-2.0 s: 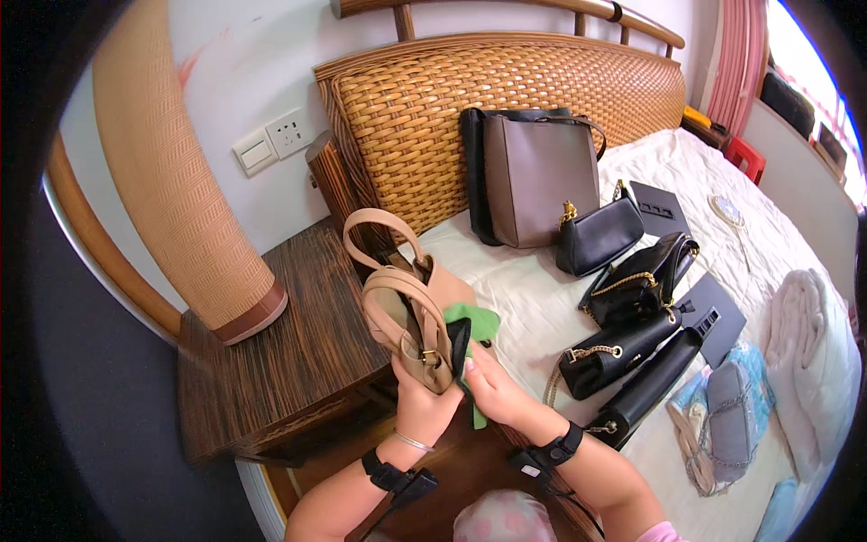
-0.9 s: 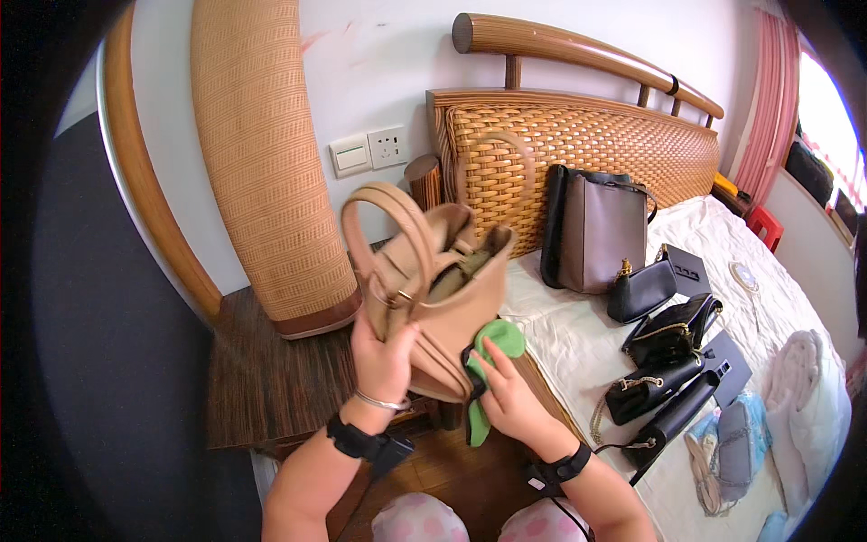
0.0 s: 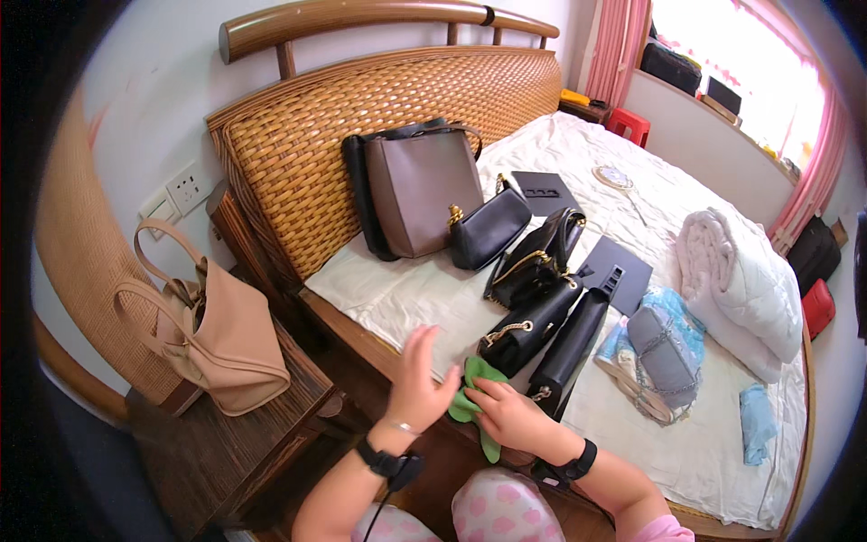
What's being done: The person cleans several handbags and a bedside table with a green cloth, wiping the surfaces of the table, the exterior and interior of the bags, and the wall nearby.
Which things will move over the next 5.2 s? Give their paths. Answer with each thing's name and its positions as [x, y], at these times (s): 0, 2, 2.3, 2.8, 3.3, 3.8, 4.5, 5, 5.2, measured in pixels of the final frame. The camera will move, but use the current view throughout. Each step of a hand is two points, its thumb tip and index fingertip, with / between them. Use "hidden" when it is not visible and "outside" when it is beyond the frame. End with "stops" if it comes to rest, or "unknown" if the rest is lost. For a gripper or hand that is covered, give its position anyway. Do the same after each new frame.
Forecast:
green cleaning cloth: [478, 393] [452, 343] [444, 358] [443, 373] [470, 346] [457, 363] [392, 365] [455, 333] [459, 347]
black chain bag with gold ring clasp: [531, 325] [429, 371] [412, 361] [409, 350] [416, 349] [419, 350] [434, 346] [420, 384] [407, 379]
left hand: [452, 370]/[430, 329] [414, 401]/[393, 385] [381, 390]/[374, 378] [374, 375]/[366, 366] [389, 372]/[381, 362] [394, 373]/[385, 366] [394, 390]/[377, 372] [404, 394]/[389, 374] [387, 379]/[367, 359]
right hand: [479, 418]/[467, 392] [434, 372]/[442, 324] [431, 405]/[424, 359] [434, 423]/[430, 374] [454, 379]/[460, 344] [452, 395]/[443, 380] [404, 402]/[377, 372] [455, 316]/[455, 309] [462, 335]/[465, 316]

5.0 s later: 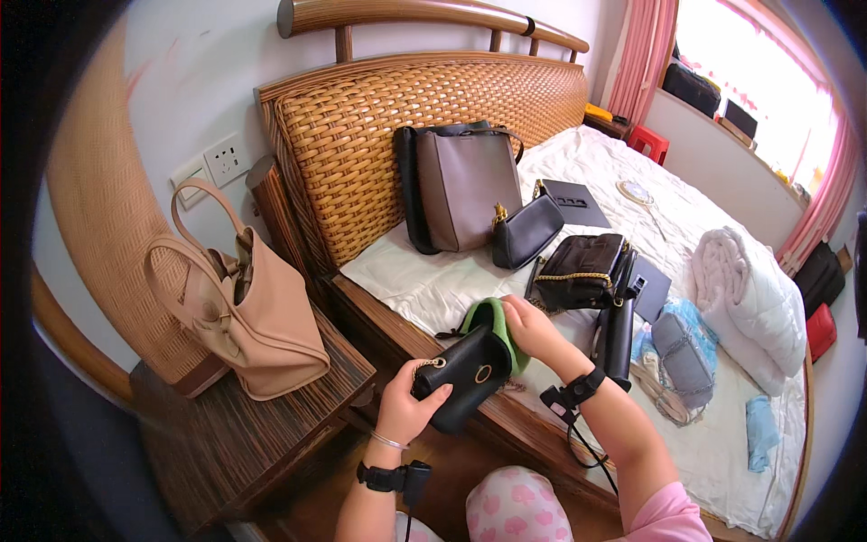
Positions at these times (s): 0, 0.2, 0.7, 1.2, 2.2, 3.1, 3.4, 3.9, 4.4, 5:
green cleaning cloth: [496, 329] [498, 343] [527, 348] [474, 372] [510, 354] [621, 347] [602, 362] [607, 344] [602, 331] [502, 346]
black chain bag with gold ring clasp: [465, 377] [451, 371] [471, 371] [494, 358] [464, 361] [461, 309] stops
black flap bag with long leather strap: [614, 339] [614, 339] [614, 339] [614, 339] [614, 339] [614, 339] [614, 339] [610, 347] [599, 360] [528, 351]
left hand: [449, 386]/[433, 366] [432, 371]/[410, 351] [443, 381]/[414, 350] [467, 410]/[470, 391] [451, 386]/[439, 364] [498, 372]/[457, 344] [576, 414]/[567, 367] [601, 417]/[572, 368] [571, 405]/[553, 358] [488, 422]/[479, 382]
right hand: [499, 312]/[496, 306] [504, 331]/[504, 314] [528, 340]/[522, 329] [476, 387]/[469, 374] [519, 398]/[504, 369] [631, 361]/[634, 345] [615, 373]/[615, 363] [601, 378]/[594, 356] [597, 360]/[598, 338] [513, 380]/[499, 358]

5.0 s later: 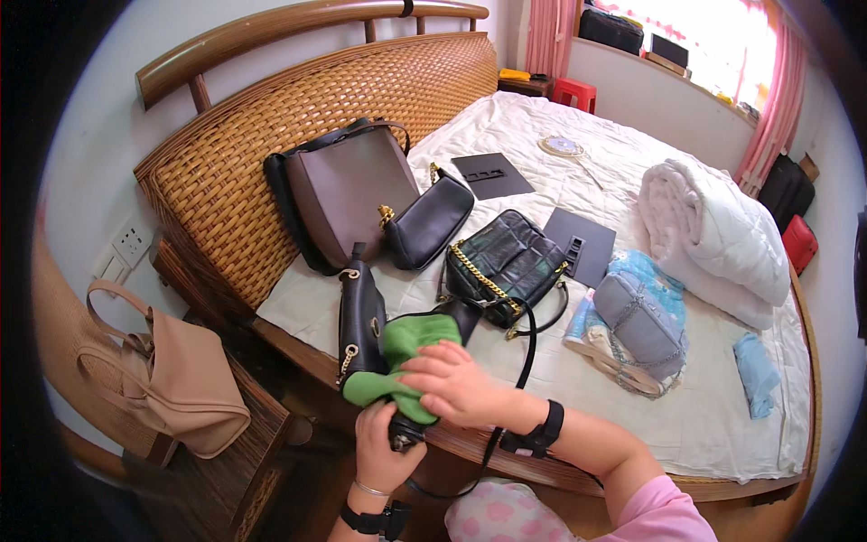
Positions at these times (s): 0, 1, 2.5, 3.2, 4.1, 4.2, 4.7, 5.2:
green cleaning cloth: [405, 362] [450, 354] [467, 327] [501, 351] [458, 367] [444, 412] [420, 321] [451, 342]
black flap bag with long leather strap: [432, 363] [446, 394] [450, 385] [440, 384] [431, 377] [433, 366] [420, 360] [433, 368]
left hand: [420, 439]/[394, 402] [445, 448]/[458, 428] [442, 442]/[453, 416] [440, 439]/[434, 402] [436, 434]/[400, 384] [435, 427]/[396, 380] [438, 421]/[390, 391] [448, 425]/[401, 400]
right hand: [425, 396]/[404, 375] [455, 380]/[445, 350] [478, 326]/[474, 308] [530, 332]/[518, 332] [480, 419]/[462, 396] [476, 456]/[451, 433] [435, 374]/[424, 334] [463, 400]/[458, 360]

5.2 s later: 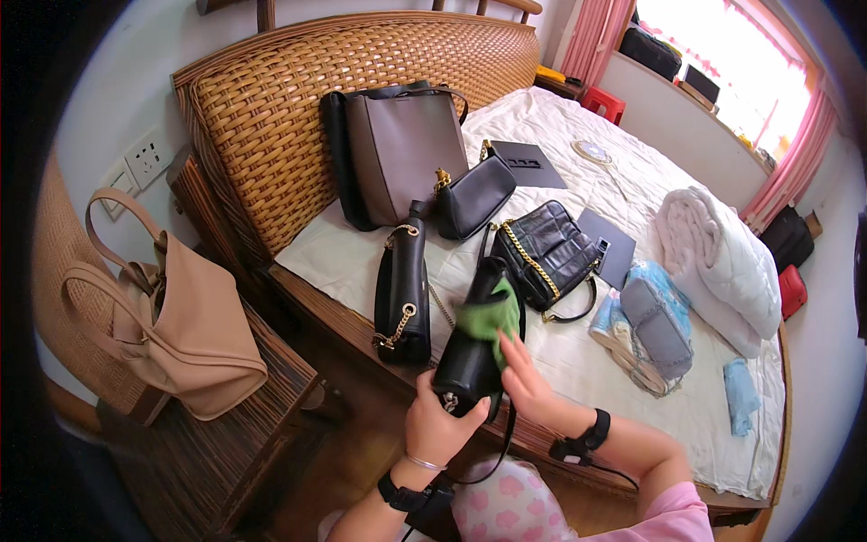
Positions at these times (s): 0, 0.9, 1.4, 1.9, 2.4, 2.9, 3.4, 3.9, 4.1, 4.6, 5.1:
green cleaning cloth: [493, 318] [496, 311] [457, 345] [453, 302] [437, 358] [453, 325] [432, 361] [445, 372] [418, 391] [464, 325] [431, 383]
black flap bag with long leather strap: [477, 341] [469, 338] [452, 326] stops
left hand: [486, 400]/[436, 372] [466, 390]/[419, 358] [476, 395]/[461, 359] [474, 348]/[474, 306] [455, 409]/[450, 360] [465, 374]/[471, 329] [443, 396]/[428, 347] [458, 414]/[458, 374] [432, 436]/[421, 390] [478, 356]/[476, 316] [441, 422]/[435, 377]
right hand: [499, 377]/[496, 337] [488, 369]/[491, 329] [494, 351]/[478, 324] [490, 349]/[486, 334] [489, 390]/[484, 356] [511, 421]/[505, 390] [514, 422]/[506, 391] [515, 417]/[510, 391] [519, 428]/[519, 408] [517, 427]/[522, 416] [518, 429]/[522, 418]

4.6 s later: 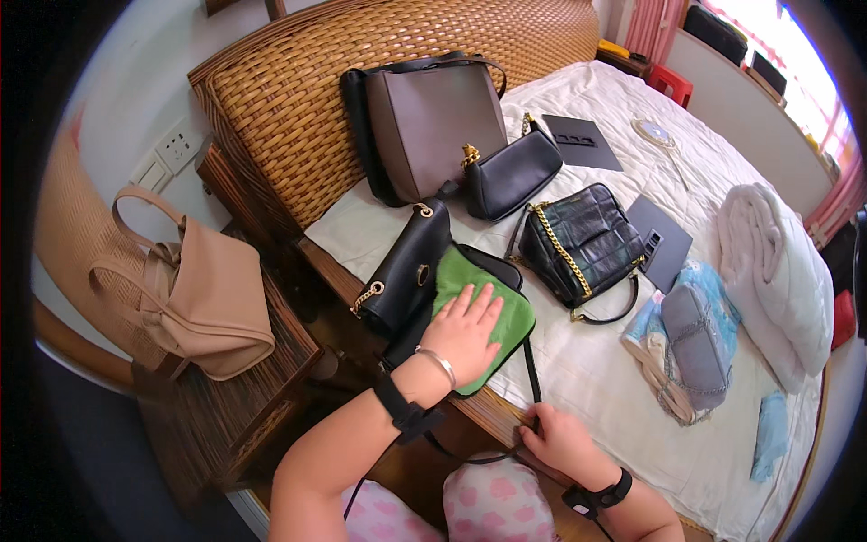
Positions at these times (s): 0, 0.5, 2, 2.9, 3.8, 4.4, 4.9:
green cleaning cloth: [482, 314] [433, 373] [431, 367] [451, 361] [438, 350] [363, 369] [448, 392]
black flap bag with long leather strap: [458, 318] [458, 318] [458, 318] [458, 318] [458, 318] [466, 327] [516, 347]
left hand: [493, 349]/[497, 306] [438, 413]/[438, 367] [432, 390]/[417, 346] [456, 403]/[452, 359] [441, 372]/[426, 324] [324, 379]/[330, 370] [468, 426]/[458, 386]
right hand: [523, 430]/[533, 419] [523, 432]/[532, 421] [497, 347]/[481, 313] [498, 349]/[484, 302] [506, 374]/[489, 343] [516, 386]/[498, 357] [551, 319]/[555, 310]

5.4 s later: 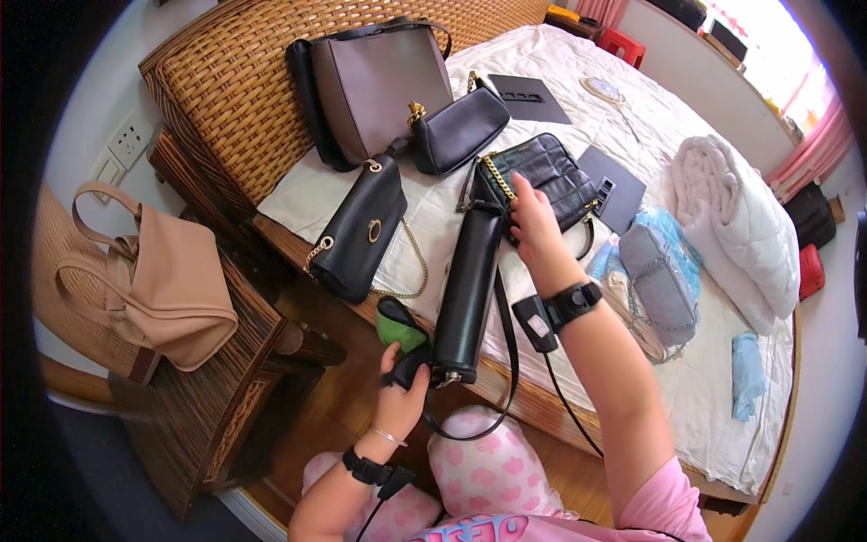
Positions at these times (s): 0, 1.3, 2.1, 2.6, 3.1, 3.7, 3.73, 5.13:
green cleaning cloth: [402, 341] [422, 340] [469, 238] [431, 286] [445, 246] [475, 285] [474, 287] [529, 257]
black flap bag with long leather strap: [467, 291] [467, 291] [465, 301] [441, 282] [438, 293] [436, 285] [437, 285] [406, 239]
black quilted bag with gold chain: [536, 186] [536, 186] [536, 186] [536, 186] [536, 186] [536, 186] [536, 186] [531, 228]
left hand: [418, 370]/[394, 344] [466, 390]/[461, 363] [462, 373]/[466, 352] [412, 362]/[410, 324] [422, 373]/[407, 330] [425, 351]/[390, 304] [424, 351]/[390, 303] [476, 340]/[479, 297]
right hand: [514, 171]/[511, 188] [460, 374]/[430, 341] [490, 258]/[465, 233] [447, 325]/[418, 297] [452, 308]/[426, 271] [459, 331]/[469, 273] [460, 334]/[469, 276] [539, 303]/[522, 274]

